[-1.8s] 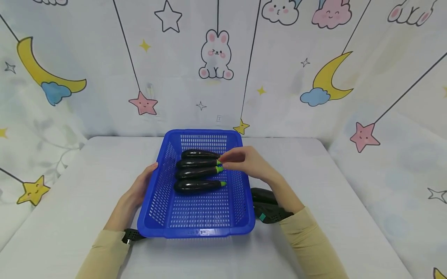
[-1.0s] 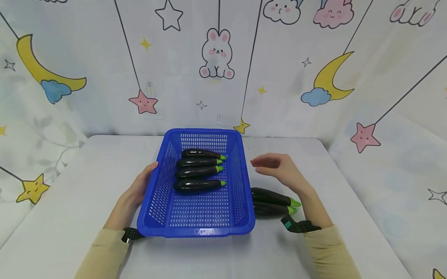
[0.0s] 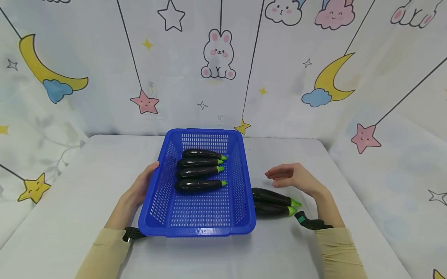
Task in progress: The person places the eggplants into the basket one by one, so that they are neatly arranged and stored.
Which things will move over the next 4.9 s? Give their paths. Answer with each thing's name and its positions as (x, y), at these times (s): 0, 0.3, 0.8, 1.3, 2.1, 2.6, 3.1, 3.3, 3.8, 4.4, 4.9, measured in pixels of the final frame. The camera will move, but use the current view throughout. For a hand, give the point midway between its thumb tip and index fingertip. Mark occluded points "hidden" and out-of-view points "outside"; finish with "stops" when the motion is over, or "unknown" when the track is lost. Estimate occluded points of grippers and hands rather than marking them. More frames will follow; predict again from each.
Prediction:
dark purple eggplant with green stem: (274, 198) (274, 198) (274, 198) (274, 198) (274, 198) (274, 197) (273, 190) (273, 190) (273, 190) (275, 185) (277, 178)
right hand: (273, 180) (275, 182) (276, 186) (275, 188) (274, 192) (273, 193) (273, 187) (273, 186) (272, 187) (277, 182) (280, 175)

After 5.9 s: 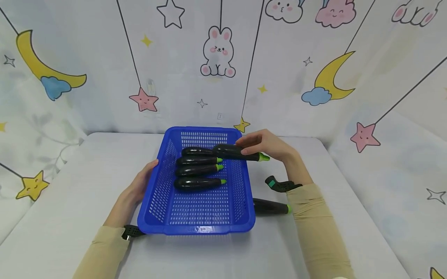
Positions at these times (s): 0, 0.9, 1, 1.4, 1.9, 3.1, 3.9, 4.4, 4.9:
dark purple eggplant with green stem: (240, 153) (198, 167) (199, 168) (198, 180) (200, 187) (204, 196) stops
right hand: (240, 148) (199, 161) (199, 164) (198, 174) (199, 183) (204, 191) (203, 190) (202, 190) (201, 181)

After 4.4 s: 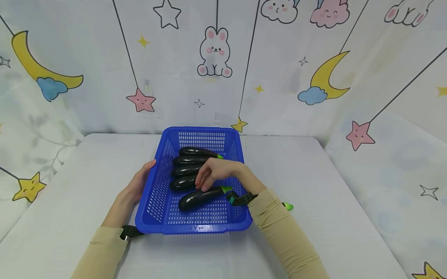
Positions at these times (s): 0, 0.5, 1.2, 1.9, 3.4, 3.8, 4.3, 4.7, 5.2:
right hand: (200, 189) (199, 180) (216, 171) (234, 170) (269, 194) (268, 196) (266, 198) stops

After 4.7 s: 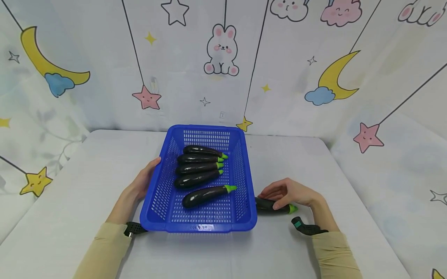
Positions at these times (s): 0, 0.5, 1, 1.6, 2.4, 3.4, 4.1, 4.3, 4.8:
dark purple eggplant with green stem: (271, 205) (271, 205) (271, 204) (271, 204) (271, 204) (273, 202) (278, 195) (279, 192) (279, 188)
right hand: (269, 201) (269, 201) (269, 201) (270, 201) (269, 201) (273, 199) (280, 191) (282, 188) (283, 184)

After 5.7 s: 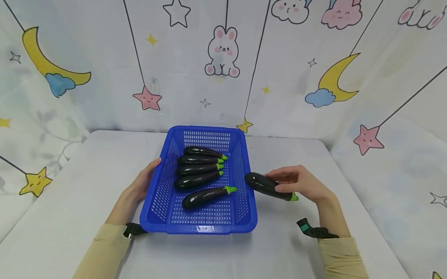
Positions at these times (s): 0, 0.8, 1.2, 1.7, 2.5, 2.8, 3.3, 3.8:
dark purple eggplant with green stem: (207, 196) (207, 196) (207, 196) (207, 196) (207, 196) (209, 208) stops
dark purple eggplant with green stem: (270, 187) (237, 175) (221, 171) (203, 175) (202, 185) (204, 191) (205, 195) (206, 195)
right hand: (275, 182) (235, 170) (219, 168) (199, 171) (199, 181) (201, 189) (203, 192) (202, 192)

